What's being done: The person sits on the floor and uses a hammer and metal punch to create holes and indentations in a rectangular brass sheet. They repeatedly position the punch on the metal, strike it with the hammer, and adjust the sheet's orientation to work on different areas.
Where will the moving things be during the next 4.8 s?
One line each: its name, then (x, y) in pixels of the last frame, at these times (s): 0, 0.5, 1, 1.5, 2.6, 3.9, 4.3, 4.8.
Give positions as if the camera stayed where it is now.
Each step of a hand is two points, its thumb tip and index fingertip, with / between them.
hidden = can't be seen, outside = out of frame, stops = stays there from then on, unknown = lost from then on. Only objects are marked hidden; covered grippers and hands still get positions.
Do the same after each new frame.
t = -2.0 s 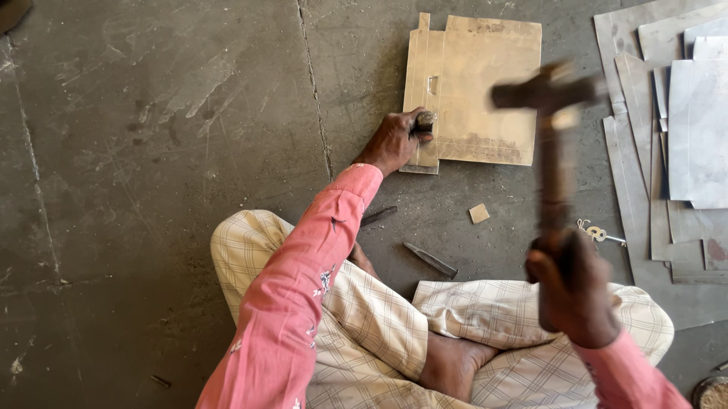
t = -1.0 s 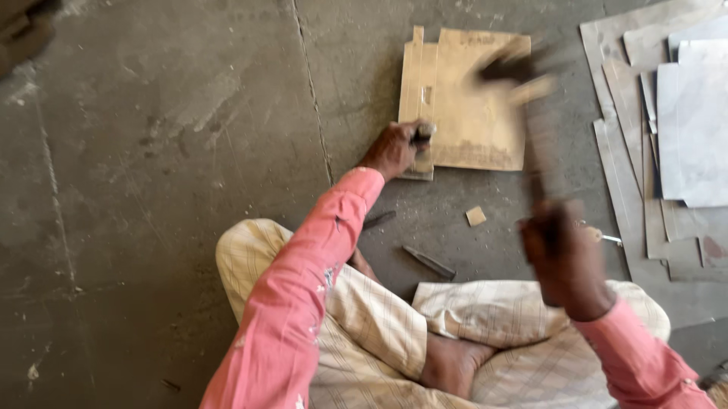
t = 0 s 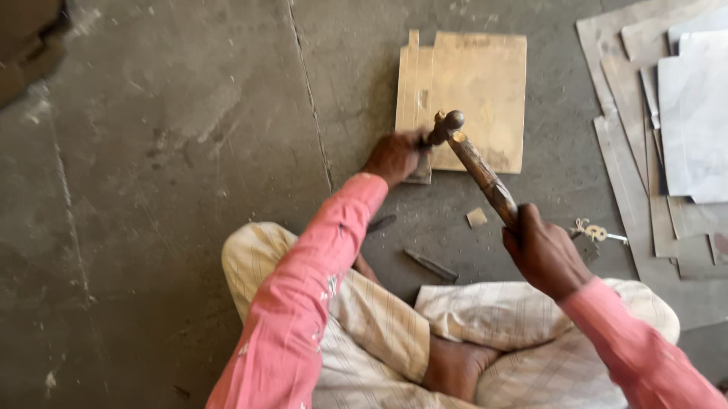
notched brass sheet: (463, 100) (463, 100) (451, 109) (451, 100) (454, 99) (452, 104) (406, 101) (362, 90)
ball-peen hammer: (489, 184) (480, 185) (478, 213) (404, 140) (414, 147) (482, 260) (353, 234) (353, 234)
flat steel chisel: (423, 141) (423, 141) (387, 217) stops
rectangular steel block: (419, 175) (419, 175) (419, 175) (419, 175) (419, 175) (419, 175) (419, 175) (455, 154)
left hand: (425, 144)/(431, 135) (424, 142)/(427, 130) (399, 146)/(372, 161) (401, 128)/(392, 115) (396, 126)/(393, 113) (394, 133)/(390, 134) (343, 134)/(351, 142) (312, 134)/(323, 138)
right hand: (510, 228)/(522, 222) (504, 228)/(514, 226) (501, 261)/(514, 255) (465, 224)/(468, 186) (484, 232)/(484, 196) (510, 320)/(508, 302) (439, 227)/(450, 202) (436, 178)/(433, 150)

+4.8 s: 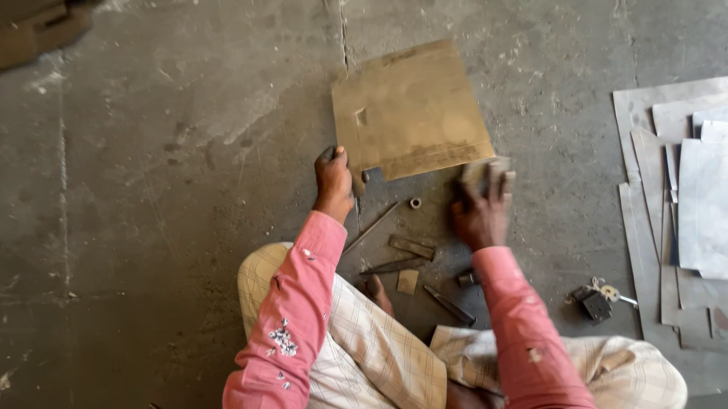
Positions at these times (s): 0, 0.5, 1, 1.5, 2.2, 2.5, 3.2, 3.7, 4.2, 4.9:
notched brass sheet: (412, 111) (417, 116) (414, 115) (417, 113) (420, 107) (433, 104) (446, 115) stops
ball-peen hammer: (469, 281) (469, 281) (469, 281) (469, 281) (469, 281) (469, 281) (469, 281) (520, 347) (527, 340) (569, 323)
thin steel punch: (372, 226) (372, 226) (372, 226) (372, 226) (372, 226) (372, 226) (381, 200) (392, 163) (413, 165) (418, 190)
rectangular steel block: (482, 180) (531, 178) (531, 178) (531, 178) (532, 173) (590, 178) stops
dark slender metal tool: (395, 266) (395, 266) (395, 266) (395, 266) (395, 266) (395, 266) (386, 264) (416, 306) stops
left hand: (341, 144)/(352, 149) (363, 145)/(367, 158) (359, 146)/(364, 153) (367, 144)/(371, 149) (375, 147)/(377, 137) (397, 161)/(389, 159) (372, 196)/(364, 193) (401, 169)/(398, 169) (418, 175)/(414, 171) (414, 185)/(425, 173)
right hand: (458, 200)/(459, 173) (503, 251)/(499, 244) (386, 262)/(400, 262) (706, 401)/(714, 406) (506, 181)/(547, 173) (517, 190)/(538, 171) (407, 274)/(399, 254) (484, 322)/(502, 296) (499, 337)/(487, 333) (517, 274)/(526, 263)

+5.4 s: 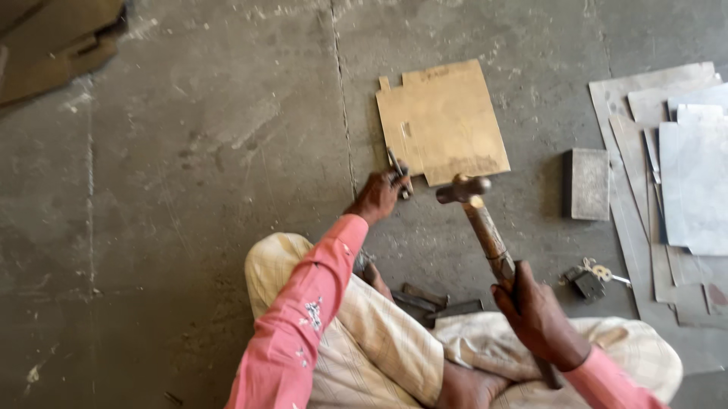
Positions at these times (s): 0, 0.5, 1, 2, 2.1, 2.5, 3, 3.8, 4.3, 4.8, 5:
notched brass sheet: (441, 124) (447, 125) (425, 140) (420, 142) (420, 142) (420, 142) (420, 142) (413, 141) (406, 135) stops
ball-peen hammer: (497, 257) (487, 301) (486, 303) (494, 283) (518, 263) (547, 224) (476, 240) (489, 311) stops
thin steel punch: (396, 168) (388, 154) (365, 168) (401, 166) (402, 170) (413, 190) (411, 193) (373, 154) (371, 182) (380, 184) (381, 182)
left hand: (407, 184)/(413, 190) (397, 175)/(385, 176) (376, 190)/(365, 192) (412, 182)/(410, 177) (412, 183)/(410, 178) (418, 195)/(417, 188) (399, 196)/(415, 186) (386, 161)/(381, 164) (392, 190)/(392, 201) (399, 193)/(401, 202) (392, 189)/(396, 201)
right hand: (498, 297)/(507, 287) (489, 317)/(484, 321) (487, 315)/(482, 321) (493, 324)/(498, 320) (511, 316)/(521, 309) (503, 280)/(509, 270) (498, 287)/(503, 276) (489, 335)/(482, 335) stops

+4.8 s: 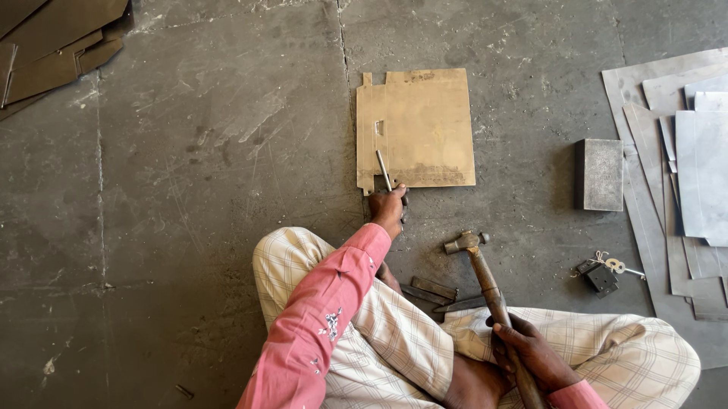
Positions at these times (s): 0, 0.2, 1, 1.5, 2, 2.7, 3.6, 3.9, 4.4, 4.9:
notched brass sheet: (415, 128) (416, 125) (417, 131) (417, 131) (417, 131) (434, 118) stops
ball-peen hammer: (494, 300) (494, 296) (649, 295) (640, 281) (494, 298) (496, 289) (506, 276) (652, 294) (651, 276) (479, 290)
thin steel punch: (386, 174) (386, 172) (414, 161) (419, 168) (421, 194) (379, 148) (406, 155) (416, 169) (418, 171) (419, 186)
left hand: (405, 184)/(407, 193) (398, 180)/(402, 192) (419, 169)/(417, 171) (415, 169)/(421, 170) (441, 191)/(439, 203) (393, 166)/(379, 172) (416, 167)/(415, 161) (422, 176)/(422, 168) stops
right hand: (496, 324)/(488, 323) (497, 323)/(489, 322) (542, 279)/(548, 265) (545, 273)/(549, 278) (496, 328)/(489, 320) (494, 313)/(488, 311) (504, 316)/(501, 302) (554, 284)/(560, 275) (529, 265)/(540, 261) (487, 324)/(483, 322)

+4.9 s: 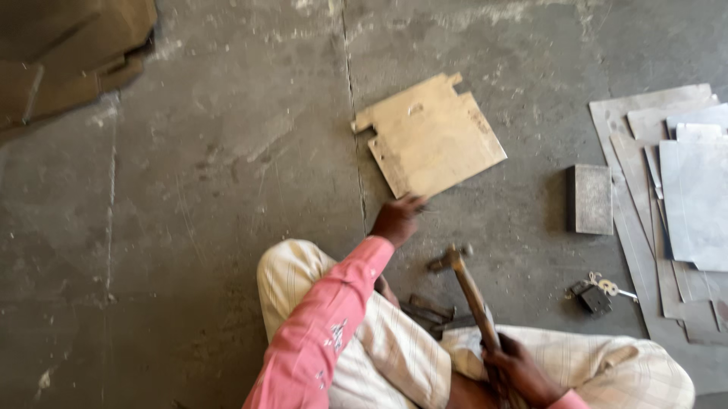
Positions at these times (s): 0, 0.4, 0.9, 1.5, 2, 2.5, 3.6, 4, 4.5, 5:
notched brass sheet: (431, 139) (406, 148) (384, 148) (382, 149) (382, 149) (382, 149) (389, 146) (395, 141) (381, 147) (379, 142)
ball-peen hammer: (478, 309) (477, 316) (477, 315) (482, 316) (552, 250) (505, 238) (489, 306) (455, 257) stops
thin steel punch: (419, 204) (335, 142) (307, 145) (409, 173) (409, 177) (415, 196) (369, 195) (335, 139) (323, 146) (353, 143)
left hand: (421, 196)/(424, 185) (349, 157)/(347, 163) (318, 154)/(317, 156) (417, 185)/(421, 183) (415, 187)/(414, 184) (419, 195)/(418, 192) (395, 191)/(388, 207) (347, 162)/(343, 170) (330, 160)/(319, 166) (373, 151)/(374, 150)
right hand: (486, 342)/(482, 341) (475, 340)/(483, 353) (473, 341)/(485, 354) (481, 346)/(483, 349) (538, 329)/(543, 314) (525, 300)/(538, 292) (487, 337)/(483, 335) (497, 279)/(497, 271) (433, 190)/(431, 192) (431, 190)/(432, 190)

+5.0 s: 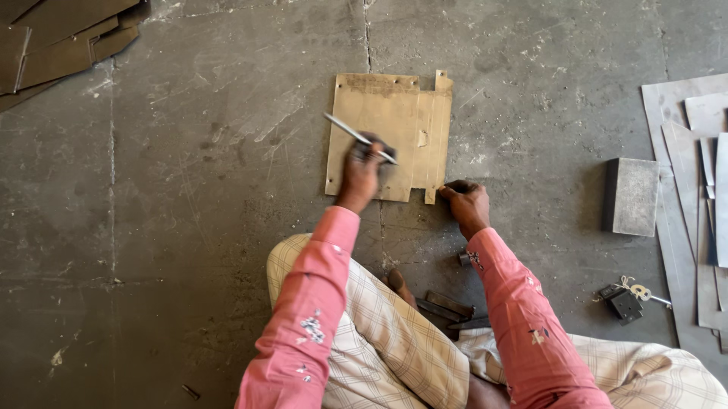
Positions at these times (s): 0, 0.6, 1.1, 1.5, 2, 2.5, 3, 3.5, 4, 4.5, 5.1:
notched brass sheet: (388, 136) (382, 148) (382, 148) (382, 148) (382, 148) (385, 142) (404, 140) (405, 149) stops
ball-peen hammer: (466, 260) (504, 314) (697, 356) (686, 226) (503, 287) (500, 316) (499, 311) (500, 311) (511, 299) (504, 249) (482, 293)
thin steel punch: (358, 137) (425, 172) (434, 197) (431, 201) (433, 187) (352, 183) (369, 184) (359, 167) (409, 168) (430, 194) (441, 188)
left hand: (380, 146)/(382, 145) (434, 187)/(436, 182) (437, 204)/(438, 196) (432, 206)/(440, 199) (430, 189)/(431, 194) (375, 187)/(370, 200) (393, 192)/(391, 201) (384, 175)/(396, 186) (423, 184)/(422, 180) (435, 202)/(431, 191) (412, 185)/(414, 185)
right hand: (444, 189)/(444, 188) (493, 293)/(508, 288) (598, 366)/(606, 354) (584, 319)/(589, 316) (507, 345)/(513, 337) (501, 348)/(493, 345) (500, 341)/(492, 339) (501, 339)/(492, 338) (504, 344)/(509, 325) (544, 305)/(544, 291) (500, 333)/(507, 318)

